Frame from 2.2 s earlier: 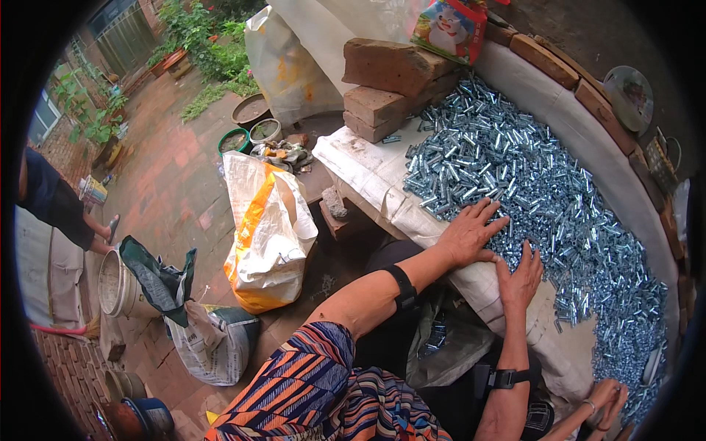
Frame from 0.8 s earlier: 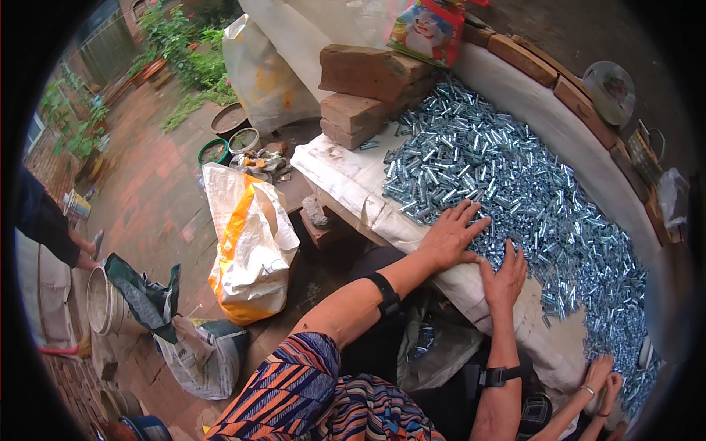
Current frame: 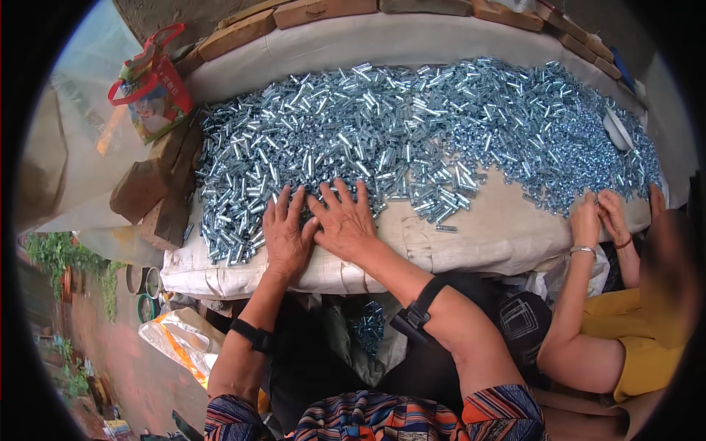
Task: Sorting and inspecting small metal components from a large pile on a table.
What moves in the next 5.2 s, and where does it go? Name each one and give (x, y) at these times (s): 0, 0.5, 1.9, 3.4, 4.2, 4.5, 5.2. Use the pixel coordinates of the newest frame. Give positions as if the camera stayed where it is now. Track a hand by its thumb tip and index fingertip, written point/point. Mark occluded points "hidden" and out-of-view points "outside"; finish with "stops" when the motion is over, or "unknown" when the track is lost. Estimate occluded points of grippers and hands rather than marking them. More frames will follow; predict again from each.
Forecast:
grey-green woven sack: (362, 334) (362, 334) (362, 334) (357, 332) (378, 346) (352, 341) (362, 326)
left hand: (314, 221)/(302, 189) (364, 201)/(360, 166) (355, 227)/(339, 193) (323, 305)/(324, 299) (379, 400)/(376, 393) (325, 360)/(304, 330) (365, 355)/(361, 337)
right hand: (317, 228)/(312, 197) (365, 196)/(363, 172) (394, 187)/(393, 161) (375, 318)/(373, 311) (411, 348)/(411, 333) (385, 336)/(386, 322) (379, 340)/(390, 340)

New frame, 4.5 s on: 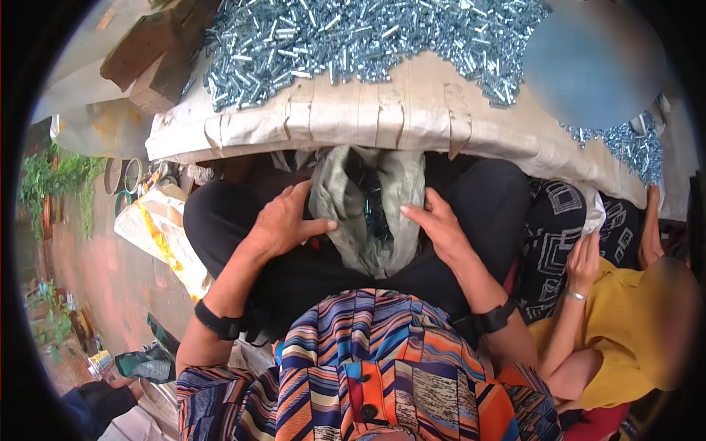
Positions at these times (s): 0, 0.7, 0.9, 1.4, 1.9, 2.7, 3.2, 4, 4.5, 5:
grey-green woven sack: (370, 209) (370, 204) (353, 196) (342, 196) (354, 197) (371, 225) (364, 219) (375, 208) (359, 213) (359, 211)
left hand: (338, 227)/(313, 195) (371, 236)/(366, 217) (342, 178)/(346, 172) (345, 182)/(343, 181) (314, 142)/(330, 152) (328, 244)/(338, 233) (347, 228)/(328, 179) (383, 217)/(382, 183) (343, 213)/(328, 182) (326, 189)/(337, 181)
right hand: (407, 207)/(406, 194) (388, 221)/(396, 224) (384, 193)/(386, 198) (355, 232)/(357, 231) (384, 267)/(376, 259) (404, 196)/(432, 169) (387, 215)/(403, 189) (377, 200)/(400, 178) (375, 237)/(392, 227) (380, 218)/(381, 216)

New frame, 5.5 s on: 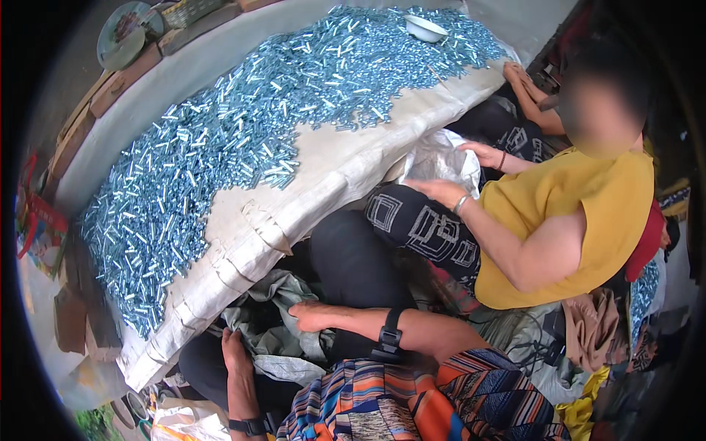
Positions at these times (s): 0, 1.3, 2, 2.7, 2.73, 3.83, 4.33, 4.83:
left hand: (241, 331)/(242, 321) (242, 318)/(246, 311) (243, 318)/(246, 312) (245, 320)/(247, 314) (245, 320)/(247, 314) (199, 388)/(195, 382) unknown
right hand: (303, 322)/(297, 319) (295, 329)/(297, 319) (287, 324)/(294, 316) (279, 334)/(284, 328) (279, 333)/(284, 328) (355, 277)/(364, 279) (399, 305)/(398, 304) (411, 302)/(409, 299)

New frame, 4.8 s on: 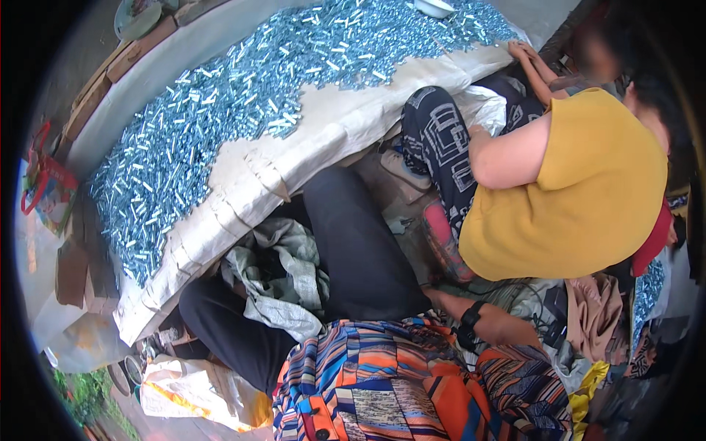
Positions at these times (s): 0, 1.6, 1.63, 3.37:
right hand: (409, 268)/(407, 266) (435, 279)/(431, 280) (434, 272)/(430, 273) (423, 214)/(413, 196)

